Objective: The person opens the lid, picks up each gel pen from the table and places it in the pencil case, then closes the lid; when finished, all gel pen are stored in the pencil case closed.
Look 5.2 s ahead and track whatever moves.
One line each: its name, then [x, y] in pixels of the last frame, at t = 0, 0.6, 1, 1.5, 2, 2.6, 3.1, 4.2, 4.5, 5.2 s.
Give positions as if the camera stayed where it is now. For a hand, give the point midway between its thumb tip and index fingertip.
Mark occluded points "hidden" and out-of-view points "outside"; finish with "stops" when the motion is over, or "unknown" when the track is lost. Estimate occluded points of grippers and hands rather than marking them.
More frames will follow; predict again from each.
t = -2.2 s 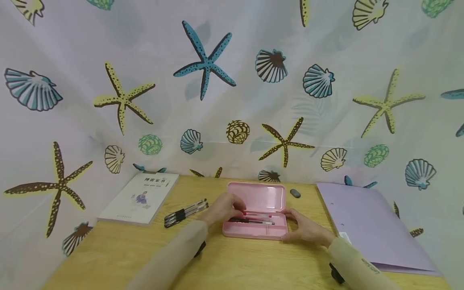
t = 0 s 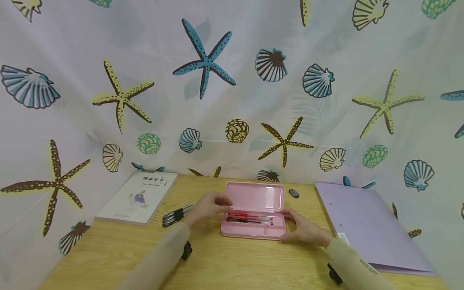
black gel pen: [183, 217] [183, 217] [183, 217] [183, 217] [186, 215] [187, 217] [191, 219] [216, 203] [223, 201] [239, 206]
left hand: [220, 201] [199, 201] [186, 203] [176, 207] [177, 209] [178, 212] [182, 212] [205, 196] [209, 196] [221, 200]

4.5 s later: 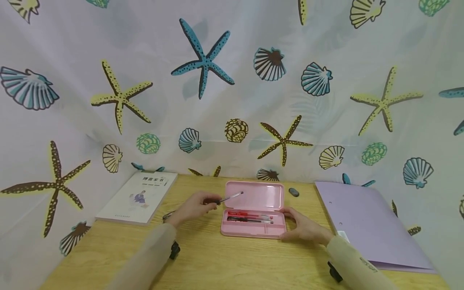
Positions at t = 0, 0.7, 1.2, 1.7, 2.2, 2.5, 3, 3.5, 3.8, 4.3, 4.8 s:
black gel pen: [223, 201] [238, 205] [247, 211] [252, 219] stops
black gel pen: [170, 217] [170, 217] [170, 217] [170, 217] [170, 217] [170, 217] [170, 217] [170, 217] [170, 217] [170, 217] [185, 211]
left hand: [209, 196] [221, 200] [225, 203] [232, 209] [232, 209] [230, 207] [222, 202] [203, 198] [193, 199] [179, 202] [178, 207]

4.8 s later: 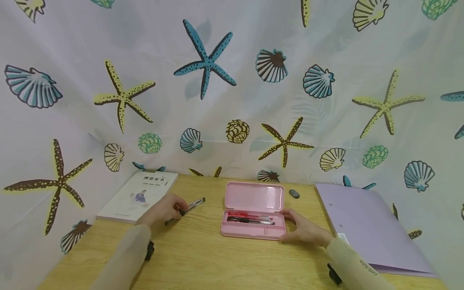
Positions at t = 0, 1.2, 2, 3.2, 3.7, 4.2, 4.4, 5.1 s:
black gel pen: [186, 211] [194, 211] [213, 204] [239, 207] [249, 214] [250, 218] stops
left hand: [178, 206] [186, 207] [203, 199] [222, 200] [230, 206] [233, 207] [232, 206] [223, 195]

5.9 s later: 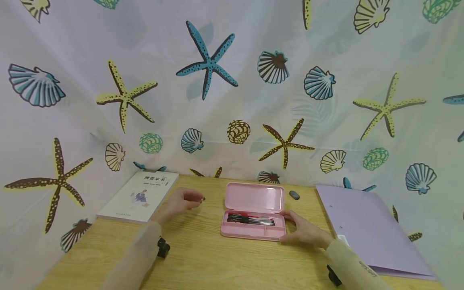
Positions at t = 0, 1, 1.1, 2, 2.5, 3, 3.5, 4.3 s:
black gel pen: hidden [185, 209] [185, 209] [192, 202] [199, 194] [208, 195] [217, 194] [240, 206]
left hand: [193, 194] [178, 204] [177, 205] [182, 200] [190, 190] [195, 192] [202, 193] [218, 201]

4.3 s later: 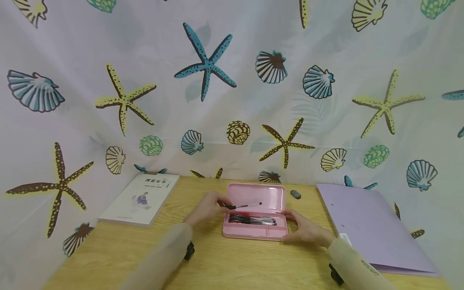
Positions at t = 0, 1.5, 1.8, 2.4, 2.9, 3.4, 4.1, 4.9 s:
pink pencil case: [255, 214] [255, 214] [255, 214] [255, 214] [255, 214] [255, 215] [256, 223] [256, 225]
black gel pen: [241, 206] [253, 216] [253, 217] [253, 217] [253, 217] [253, 217] hidden hidden
left hand: [219, 202] [232, 205] [229, 201] [224, 191] [218, 177] [227, 183] [239, 215] [240, 222]

